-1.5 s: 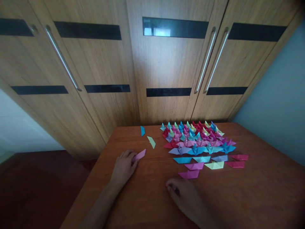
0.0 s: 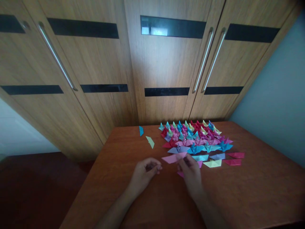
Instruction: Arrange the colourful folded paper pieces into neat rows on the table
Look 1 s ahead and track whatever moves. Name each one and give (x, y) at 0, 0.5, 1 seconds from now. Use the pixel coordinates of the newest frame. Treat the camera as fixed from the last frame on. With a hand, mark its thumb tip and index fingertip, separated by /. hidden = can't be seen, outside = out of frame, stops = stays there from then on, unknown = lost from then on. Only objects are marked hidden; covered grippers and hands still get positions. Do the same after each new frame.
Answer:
light pink folded paper piece: (174, 158) (212, 174) (209, 174)
right hand: (178, 157)/(178, 162) (217, 172)/(218, 170) (213, 175)/(214, 174)

